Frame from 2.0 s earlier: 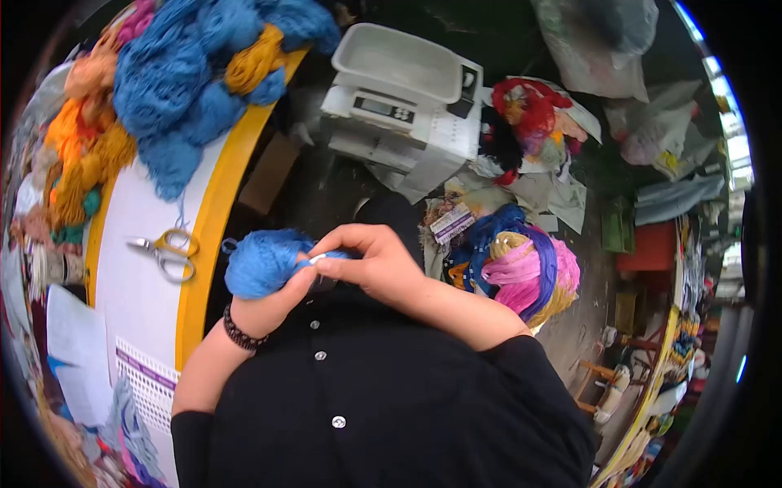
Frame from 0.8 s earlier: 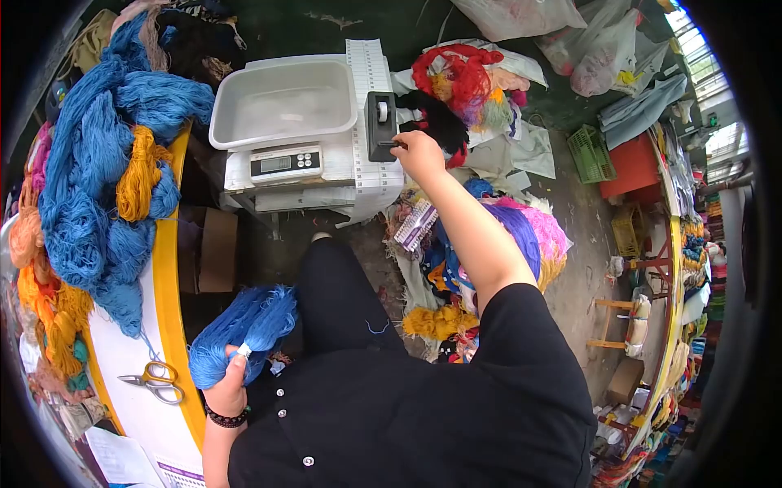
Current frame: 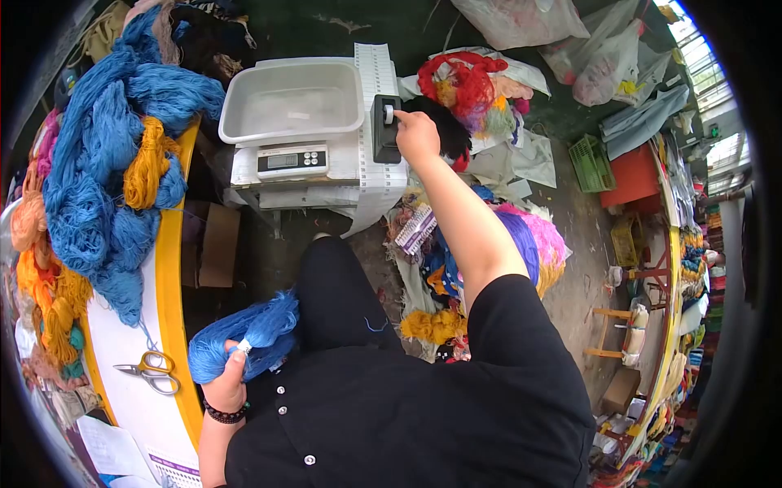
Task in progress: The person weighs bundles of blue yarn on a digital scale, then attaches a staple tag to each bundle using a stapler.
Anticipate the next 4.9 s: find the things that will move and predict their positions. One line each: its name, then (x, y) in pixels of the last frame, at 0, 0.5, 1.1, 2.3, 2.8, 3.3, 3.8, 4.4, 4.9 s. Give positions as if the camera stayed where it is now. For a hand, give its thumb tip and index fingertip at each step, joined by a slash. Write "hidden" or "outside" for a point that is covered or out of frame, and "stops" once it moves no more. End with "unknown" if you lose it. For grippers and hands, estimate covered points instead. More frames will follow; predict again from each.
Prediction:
small blue yarn bundle with white tag: (254, 338) (251, 334) (251, 333) (255, 337) (257, 341) (257, 343) (259, 345) (251, 342) (217, 361)
large blue yarn hank: (214, 348) (211, 343) (210, 343) (214, 346) (216, 351) (216, 354) (218, 356) (207, 360) (186, 373)
left hand: (236, 352)/(235, 349) (235, 348)/(233, 345) (235, 347)/(234, 345) (241, 352)/(239, 350) (242, 355)/(241, 351) (241, 357)/(241, 353) (243, 359)/(243, 355) (234, 357)/(235, 359) (216, 364)/(214, 359)
right hand: (401, 123)/(397, 113) (403, 119)/(402, 105) (396, 124)/(392, 106) (391, 134)/(392, 132) (392, 154)/(393, 153) (396, 177)/(401, 163) (391, 153)/(391, 158) (389, 169)/(391, 171) (234, 382)/(221, 375)

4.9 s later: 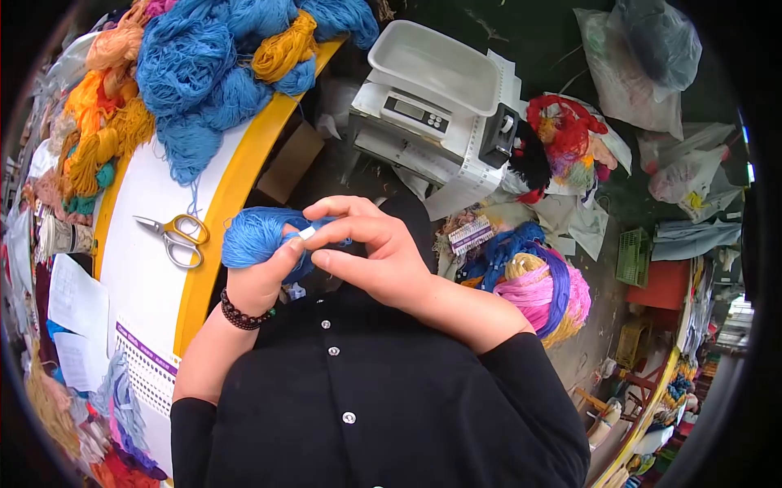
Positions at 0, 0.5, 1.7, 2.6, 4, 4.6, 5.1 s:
small blue yarn bundle with white tag: (303, 237) (303, 254) (390, 284) stops
large blue yarn hank: (252, 237) (239, 254) (240, 282) (218, 264) (246, 294) (252, 260) (170, 249)
loose blue yarn bundle: hidden hidden hidden hidden hidden (542, 240) (616, 260)
left hand: (295, 242)/(294, 237) (281, 261)/(282, 257) (198, 234)/(249, 226) (221, 265)/(234, 250) (94, 251)/(96, 254) (96, 225)/(92, 231) (74, 203)/(77, 204)
right hand: (323, 261)/(313, 248) (312, 266)/(296, 242) (445, 274)/(447, 251) (244, 274)/(241, 272) (409, 278)/(415, 268) (647, 221)/(643, 228) (655, 223)/(657, 226)

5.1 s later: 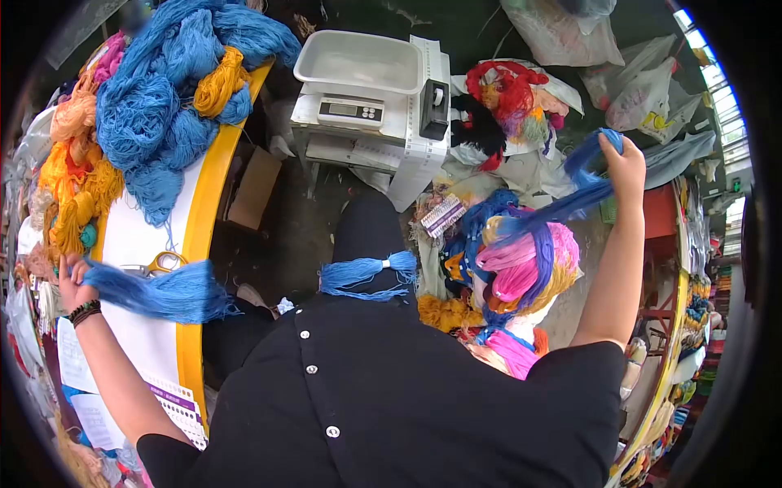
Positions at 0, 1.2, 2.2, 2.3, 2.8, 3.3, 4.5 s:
large blue yarn hank: (159, 290) (225, 268) (219, 242) (222, 246) (255, 273) (231, 259) (233, 263)
loose blue yarn bundle: (574, 185) outside (351, 67) stops
left hand: (65, 265)/(68, 264) (211, 254)/(229, 254) (218, 232)/(224, 212) (223, 235)/(230, 214) (228, 247)/(256, 262) (229, 251)/(250, 235) (247, 257)/(256, 256)

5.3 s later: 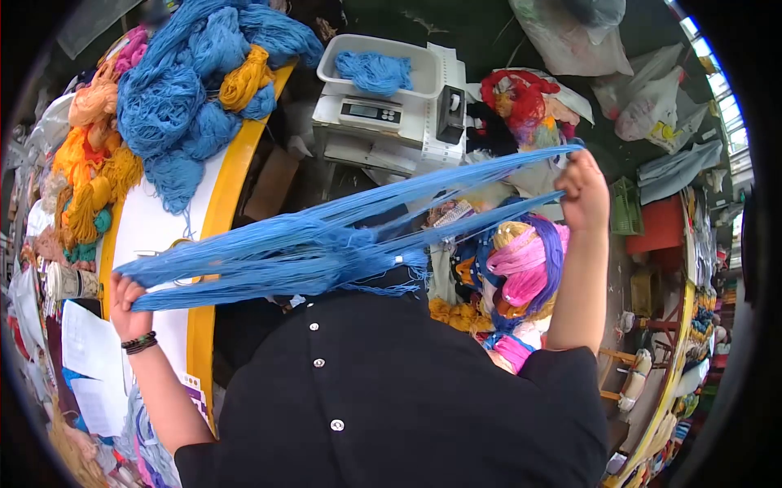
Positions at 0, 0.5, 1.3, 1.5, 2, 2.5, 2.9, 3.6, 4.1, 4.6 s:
large blue yarn hank: (257, 259) (192, 283) (216, 258) (223, 251) (243, 232) (263, 231) (259, 233) (267, 237) (248, 248) (234, 229)
left hand: (113, 276)/(114, 277) (99, 255)/(105, 239) unknown
right hand: (581, 154)/(573, 155) (618, 143)/(611, 146) unknown

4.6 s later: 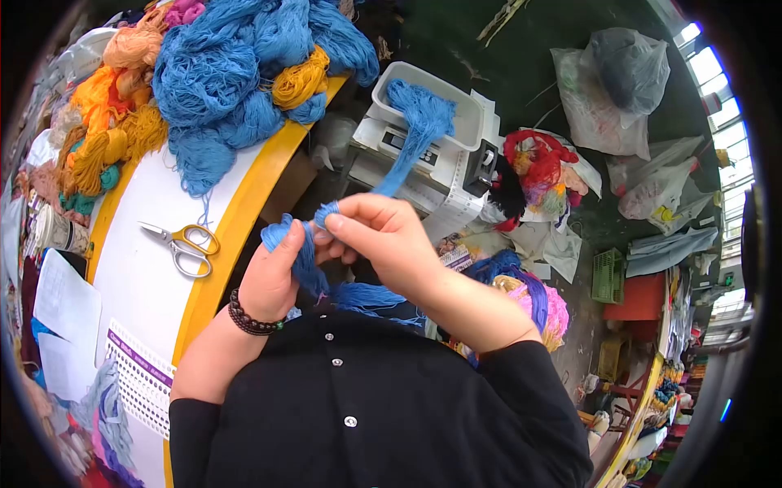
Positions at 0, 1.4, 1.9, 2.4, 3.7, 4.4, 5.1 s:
large blue yarn hank: (291, 246) hidden hidden (270, 272) (298, 282) stops

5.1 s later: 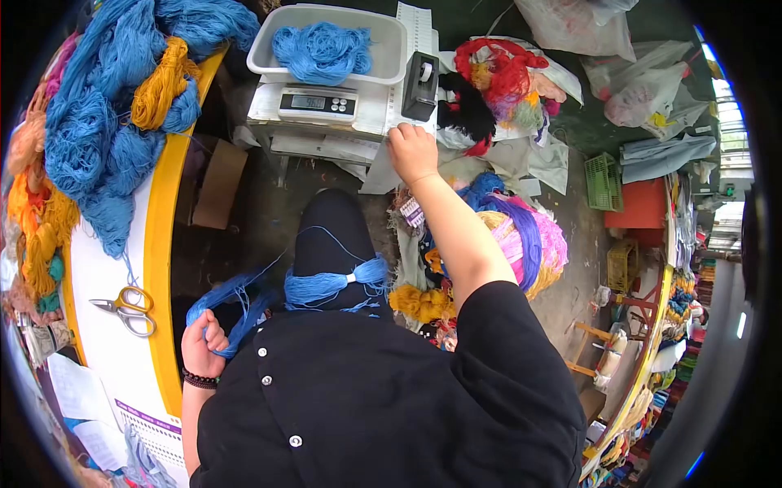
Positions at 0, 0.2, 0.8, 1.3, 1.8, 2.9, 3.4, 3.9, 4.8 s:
large blue yarn hank: (230, 310) (229, 310) (226, 314) (223, 316) (196, 324) (150, 408) (157, 387) (151, 367) (198, 340)
loose blue yarn bundle: (321, 51) (321, 51) (321, 51) (321, 51) (310, 10) (175, 313) (185, 325) (190, 302) outside
left hand: (204, 313)/(208, 319) (204, 313)/(209, 319) (201, 316)/(206, 322) (199, 316)/(204, 322) (170, 319)/(182, 319) (160, 416)/(150, 395) (166, 389)/(162, 360) (154, 360)/(164, 341) (183, 333)/(192, 332)
right hand: (393, 145)/(394, 137) (394, 145)/(394, 138) (399, 149)/(397, 144) (328, 90)/(336, 57) outside (152, 405)/(152, 393) (156, 393)/(156, 387) (158, 361)/(163, 362) unknown

